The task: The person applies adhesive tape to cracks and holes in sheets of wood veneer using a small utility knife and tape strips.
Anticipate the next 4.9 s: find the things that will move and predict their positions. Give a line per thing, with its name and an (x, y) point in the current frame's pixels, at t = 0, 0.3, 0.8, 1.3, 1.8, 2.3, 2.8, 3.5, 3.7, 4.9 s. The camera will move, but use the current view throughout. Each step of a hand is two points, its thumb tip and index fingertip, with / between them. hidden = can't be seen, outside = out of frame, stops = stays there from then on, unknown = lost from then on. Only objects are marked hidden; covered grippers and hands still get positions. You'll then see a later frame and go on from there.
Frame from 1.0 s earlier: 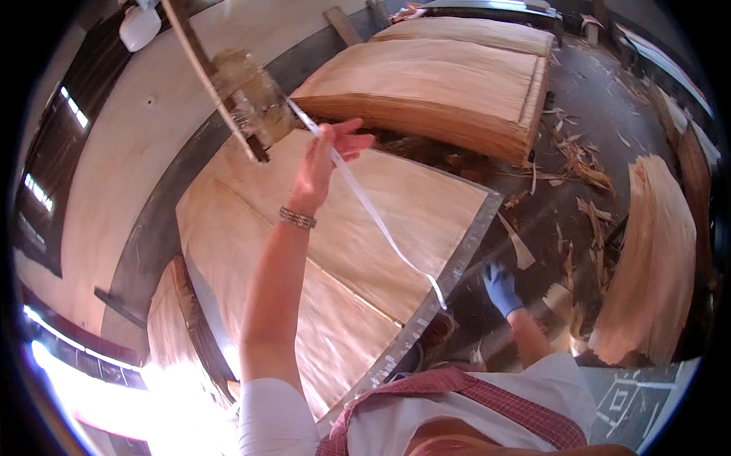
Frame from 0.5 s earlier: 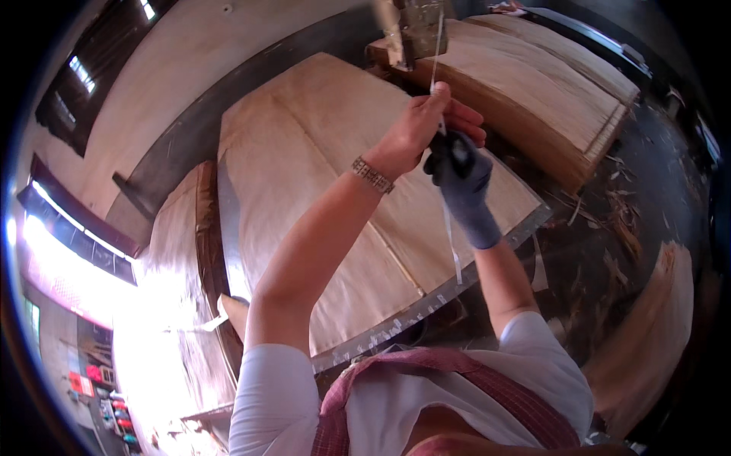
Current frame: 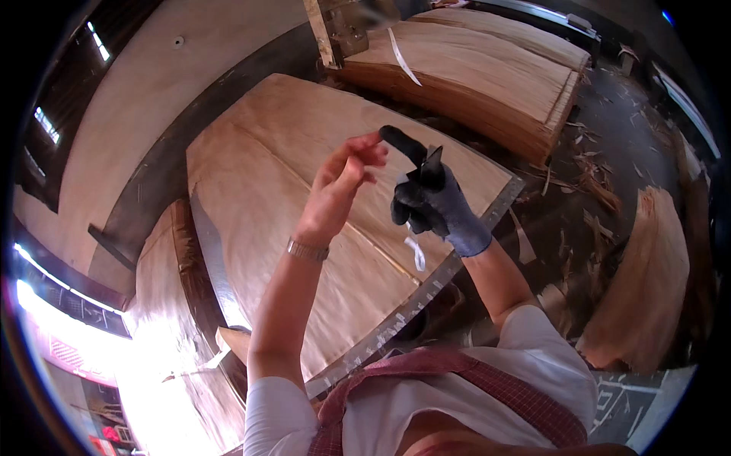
white tape strip: (416, 251) (339, 312) (269, 387) (348, 387) (284, 413) (207, 352) (179, 314) (162, 293) (164, 299) (234, 285)
small utility knife: (433, 162) (325, 249) (274, 359) (337, 361) (233, 349) (187, 337) (163, 308) (151, 302) (158, 313) (235, 296)
long torn wood veneer strip: (231, 341) (231, 341) (231, 341) (248, 332) (245, 340) (204, 289) (228, 272) (230, 284) (224, 282) (223, 268)
left hand: (354, 160)/(378, 138) (295, 249)/(307, 249) (227, 344)/(235, 336) (217, 348)/(226, 358) (209, 336)/(210, 336) (184, 268)/(184, 266) (207, 248)/(208, 245) (214, 240)/(217, 243) (205, 232)/(210, 229) (210, 213)/(217, 219)
right hand: (400, 190)/(391, 139) (298, 282)/(301, 207) (274, 361)/(266, 349) (348, 347)/(332, 334) (253, 386)/(253, 392) (184, 333)/(190, 340) (166, 309)/(174, 316) (153, 297)/(160, 304) (159, 304)/(165, 311) (230, 289)/(233, 291)

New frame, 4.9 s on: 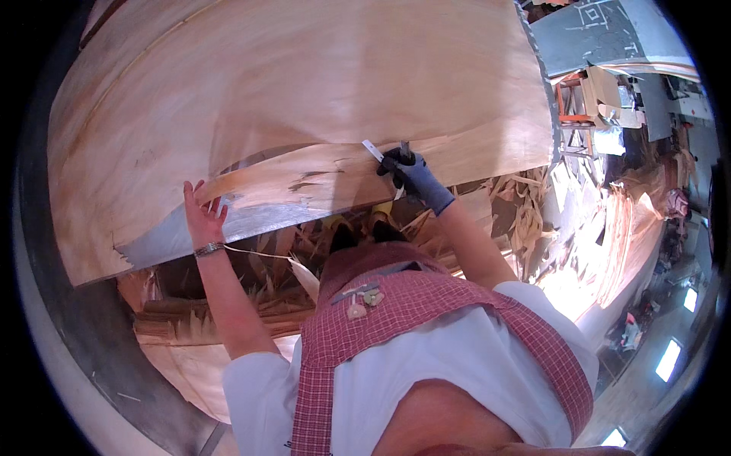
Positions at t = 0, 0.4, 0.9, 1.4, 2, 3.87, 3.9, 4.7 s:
white tape strip: (376, 153) (380, 154) (372, 160) (371, 160) (397, 189) (290, 200) (290, 200) (299, 204)
small utility knife: (404, 150) (412, 149) (403, 156) (402, 155) (400, 149) (274, 151) (273, 150) (291, 150)
long torn wood veneer strip: (326, 173) (320, 174) (321, 176) (330, 172) (322, 170) (253, 172) (254, 173) (264, 183)
left hand: (186, 183)/(201, 183) (198, 176)/(204, 168) (183, 198)/(206, 194) (336, 192)/(314, 161) (370, 172)/(372, 144) (194, 187)/(199, 176) (200, 189)/(207, 179) (249, 196)/(231, 190)
right hand: (386, 159)/(383, 162) (393, 162)/(389, 163) (385, 167)/(383, 170) (385, 167)/(383, 170) (385, 156)/(381, 161) (259, 165)/(263, 168) (260, 166)/(263, 169) (274, 165)/(276, 165)

